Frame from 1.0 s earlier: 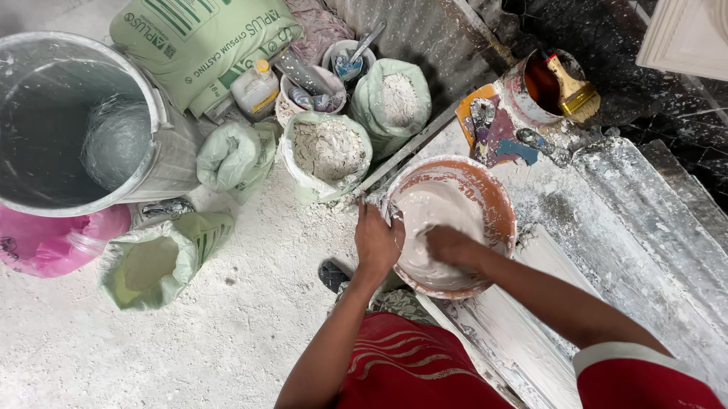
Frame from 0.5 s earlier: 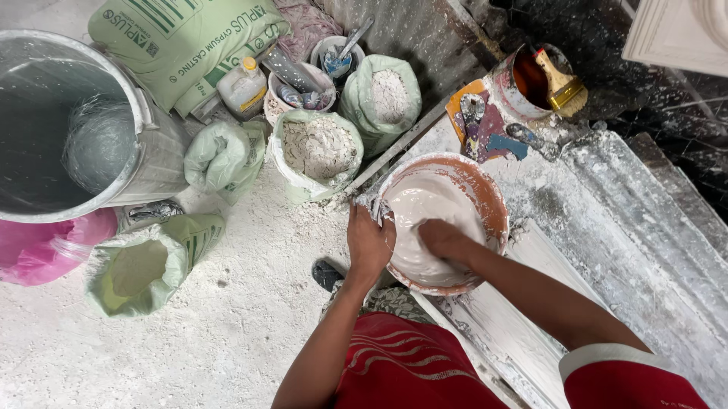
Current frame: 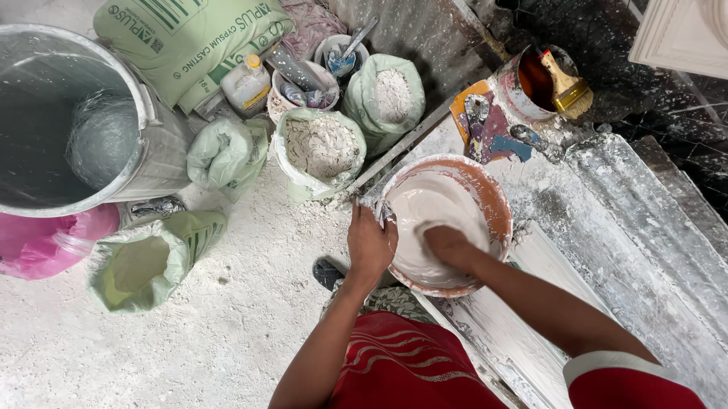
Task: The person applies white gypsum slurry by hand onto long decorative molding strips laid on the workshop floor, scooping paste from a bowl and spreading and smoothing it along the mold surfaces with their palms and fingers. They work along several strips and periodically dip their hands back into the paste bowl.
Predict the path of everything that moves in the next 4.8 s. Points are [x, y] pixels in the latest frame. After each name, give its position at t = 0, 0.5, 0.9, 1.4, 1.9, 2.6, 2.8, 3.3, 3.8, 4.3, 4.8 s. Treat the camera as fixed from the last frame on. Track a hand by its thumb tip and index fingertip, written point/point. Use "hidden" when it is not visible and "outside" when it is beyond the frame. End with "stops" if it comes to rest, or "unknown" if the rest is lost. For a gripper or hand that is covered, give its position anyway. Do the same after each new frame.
right hand: [423, 239]/[424, 238] [425, 239]/[427, 241] [418, 244]/[415, 244] [423, 245]/[425, 247] [423, 244]/[426, 247] [418, 216]/[420, 219] [409, 247]/[410, 248] [406, 243]/[411, 247] [396, 247]/[401, 248] [398, 242]/[404, 246] [444, 207]/[451, 210]

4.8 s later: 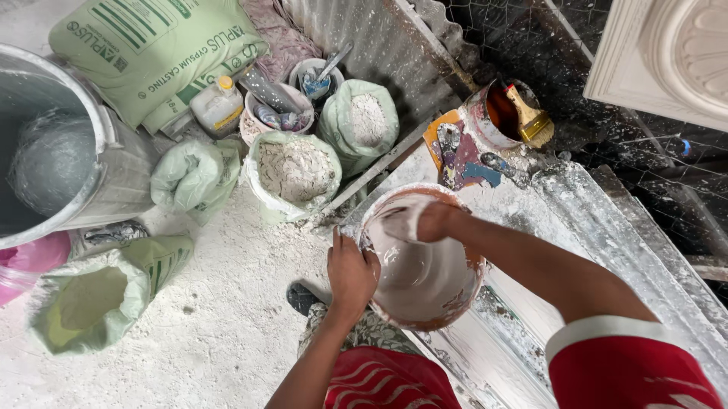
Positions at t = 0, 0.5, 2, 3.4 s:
orange plastic mixing bucket: [421, 257] [416, 257] [407, 230] [417, 234]
left hand: [364, 253]/[346, 239] [359, 253]/[346, 247] [347, 236]/[333, 235] [366, 237]/[348, 232]
right hand: [418, 232]/[424, 234] [376, 262]/[379, 266] [371, 241]/[373, 240] [384, 234]/[383, 229]

